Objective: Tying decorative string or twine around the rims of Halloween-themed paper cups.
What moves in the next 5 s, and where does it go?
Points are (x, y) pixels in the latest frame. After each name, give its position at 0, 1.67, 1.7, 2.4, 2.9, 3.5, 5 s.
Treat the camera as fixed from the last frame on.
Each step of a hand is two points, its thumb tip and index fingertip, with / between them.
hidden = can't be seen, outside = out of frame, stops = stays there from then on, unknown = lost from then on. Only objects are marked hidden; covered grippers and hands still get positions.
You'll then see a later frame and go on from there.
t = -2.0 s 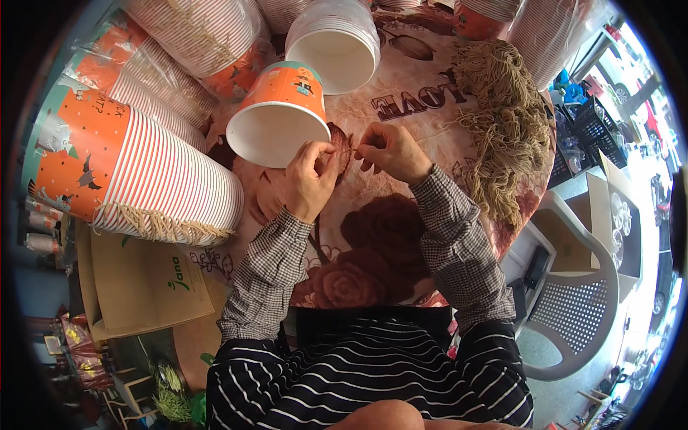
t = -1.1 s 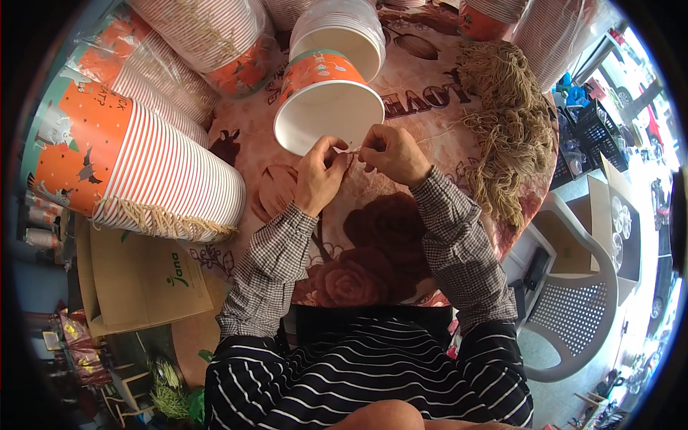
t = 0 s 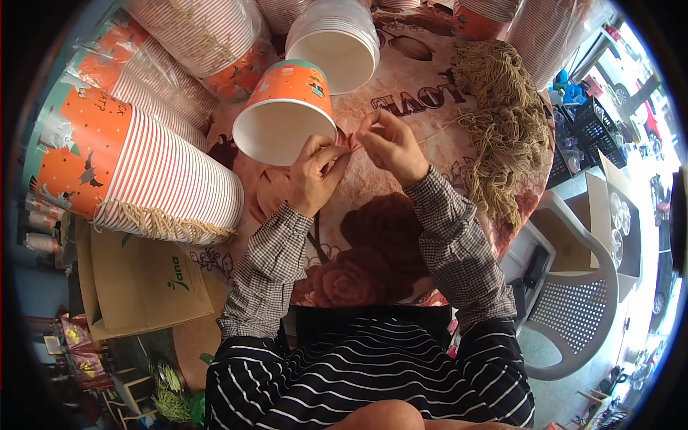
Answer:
orange Halloween paper cup: (286, 113) (275, 115) (274, 116) (274, 115) (267, 116) (264, 115) (317, 80)
piece of jute twine: (354, 148) (348, 148) (347, 148) (341, 159) (338, 155) (337, 162) (372, 110)
left hand: (347, 158)/(347, 150) (331, 150)/(335, 148) (330, 150)/(333, 148) (328, 143)/(328, 139) (319, 142)/(324, 139) (315, 140)/(321, 137) (288, 132)/(289, 141)
right hand: (364, 134)/(366, 131) (346, 162)/(348, 159) (345, 163)/(348, 161) (349, 176)/(352, 174) (346, 173)/(349, 168) (347, 174)/(349, 174) (474, 98)/(476, 77)

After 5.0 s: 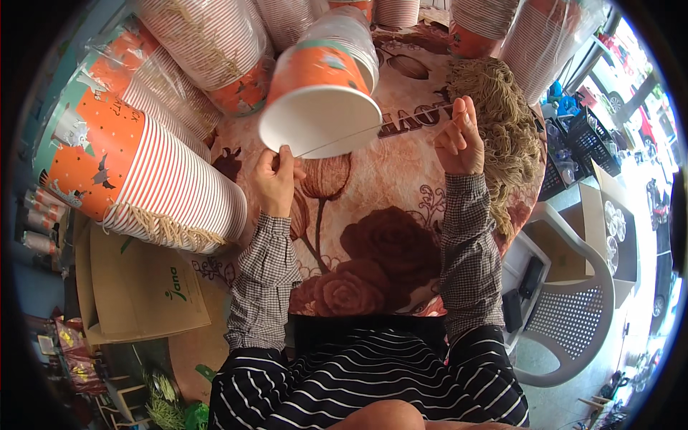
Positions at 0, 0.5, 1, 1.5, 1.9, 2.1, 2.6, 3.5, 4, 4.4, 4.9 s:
orange Halloween paper cup: (319, 99) (264, 103) (262, 107) (319, 109) (346, 137) (307, 136) (266, 127) (241, 130) stops
piece of jute twine: (371, 128) (345, 154) (337, 161) (361, 171) (346, 194) (319, 196) (319, 180) (329, 169) (316, 180) (328, 171) (336, 176)
left hand: (291, 148)/(292, 156) (270, 147)/(270, 147) (272, 151)/(276, 154) (299, 167)/(304, 167) (298, 169)/(294, 164) (268, 165)/(264, 164) (289, 167)/(284, 165) (330, 171)/(336, 178) (335, 176)/(337, 182) (311, 162)/(320, 172) (334, 173)/(329, 181)
right hand: (467, 116)/(468, 96) (426, 120)/(422, 115) (408, 124)/(404, 123) (423, 115)/(420, 118) (414, 120)/(408, 121) (367, 160)/(360, 155) (348, 172)/(341, 166) (361, 159)/(349, 152) (344, 176)/(335, 169) (347, 175)/(346, 175) (345, 180)/(345, 176)

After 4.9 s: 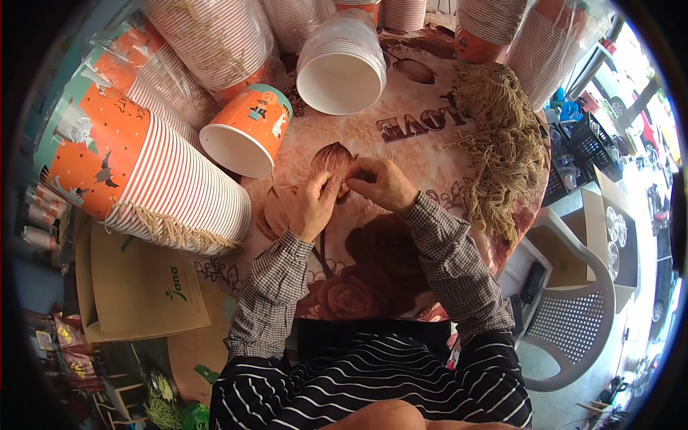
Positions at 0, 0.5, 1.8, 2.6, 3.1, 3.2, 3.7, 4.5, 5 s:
orange Halloween paper cup: (247, 130) (247, 130) (250, 129) (319, 129) (289, 130) (286, 129) (293, 127) (310, 129) (312, 129)
piece of jute twine: (342, 180) (339, 177) (327, 190) (354, 175) (330, 193) (326, 197) (324, 188) (330, 185) (344, 165)
left hand: (339, 177)/(335, 184) (336, 174)/(332, 174) (282, 118)/(275, 109) (352, 174)/(344, 149) (311, 147)/(311, 135) (315, 148)/(313, 136) (281, 142)/(286, 130) (314, 155)/(322, 145) (344, 167)/(338, 167)
right hand: (351, 184)/(350, 179) (350, 179)/(352, 173) (368, 177)/(367, 178) (379, 152)/(375, 151) (350, 177)/(350, 179) (342, 191)/(343, 190) (344, 170)/(344, 170) (346, 164)/(346, 161) (348, 167)/(351, 161)

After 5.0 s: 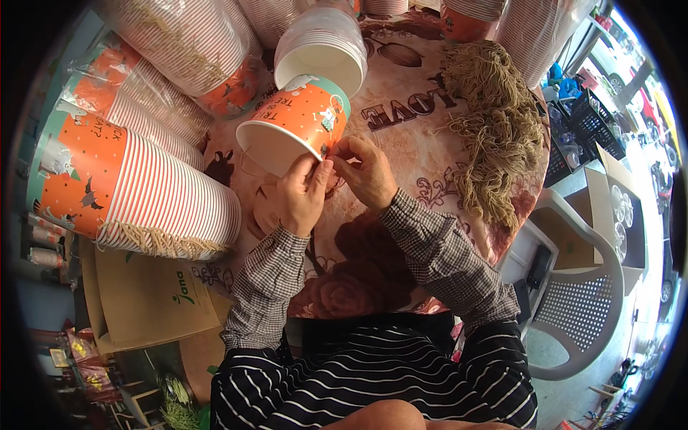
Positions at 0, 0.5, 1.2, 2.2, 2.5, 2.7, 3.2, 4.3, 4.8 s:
orange Halloween paper cup: (294, 126) (291, 124) (286, 130) (301, 124) (290, 127) (286, 129) (284, 129) (277, 132) (273, 132)
piece of jute twine: (329, 159) (267, 177) (266, 186) (294, 185) (290, 181) (284, 181) (283, 182) (271, 187) (267, 185)
left hand: (329, 162)/(324, 162) (333, 162)/(332, 156) (334, 152)/(331, 149) (336, 173)/(336, 160) (338, 163)/(342, 159) (338, 160)/(343, 160) (331, 163)/(335, 161) (331, 162)/(327, 157) (334, 164)/(337, 157)
right hand: (334, 161)/(337, 154) (342, 154)/(341, 149) (349, 157)/(343, 143) (346, 165)/(345, 158) (344, 171)/(342, 159) (344, 172)/(339, 156) (347, 167)/(345, 164) (340, 161)/(338, 163) (343, 149)/(340, 148)

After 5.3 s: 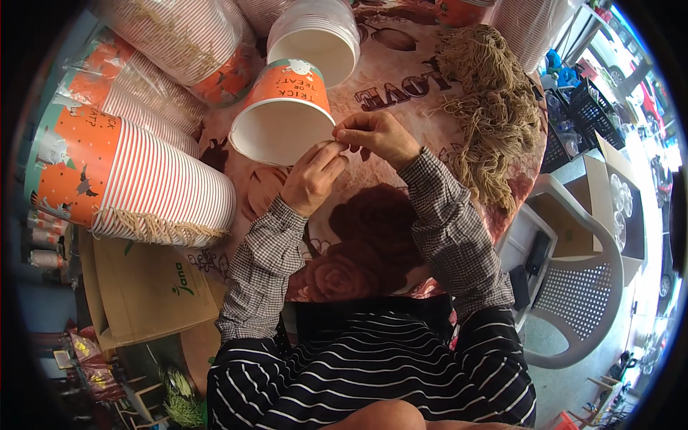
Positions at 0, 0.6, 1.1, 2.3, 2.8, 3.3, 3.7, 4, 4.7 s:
orange Halloween paper cup: (284, 112) (292, 111) (288, 113) (286, 113) (280, 114) (274, 116) stops
piece of jute twine: (282, 166) (293, 162) (288, 159) (284, 159) (273, 165) (267, 164) (267, 165) (265, 164) (316, 150)
left hand: (336, 165)/(343, 158) (344, 174)/(350, 169) (339, 173)/(349, 167) (339, 168)/(347, 162) (331, 161)/(329, 155) (302, 151)/(313, 147) (323, 161)/(329, 158) (300, 150)/(308, 144) (314, 154)/(315, 152)
right hand: (342, 133)/(338, 134) (347, 145)/(345, 149) (341, 143)/(342, 148) (342, 142)/(340, 145) (335, 139)/(333, 143) (327, 147)/(327, 141) (326, 151)/(325, 143) (327, 146)/(325, 138) (323, 145)/(323, 148)

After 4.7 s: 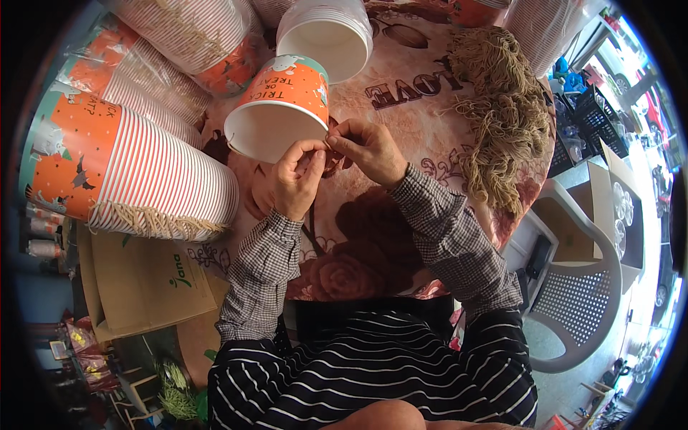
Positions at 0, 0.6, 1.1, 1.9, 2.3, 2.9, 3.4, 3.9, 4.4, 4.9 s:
piece of jute twine: (326, 145) (328, 139) (326, 140) (325, 139) (333, 143) (343, 157) (342, 162) (338, 161) (332, 157) (334, 154)
left hand: (323, 149)/(324, 147) (326, 149)/(324, 139) (326, 149)/(325, 141) (319, 144)/(317, 138) (328, 149)/(327, 146) (334, 154)/(336, 154) (336, 163)/(340, 165) (329, 151)/(337, 151) (328, 149)/(337, 149) (318, 145)/(328, 145)
right hand: (333, 139)/(333, 142) (335, 138)/(332, 144) (334, 138)/(330, 145) (336, 139)/(327, 144) (345, 134)/(342, 143) (341, 143)/(343, 147) (347, 139)/(344, 138) (339, 142)/(340, 143) (344, 132)/(343, 143) (333, 162)/(327, 158)

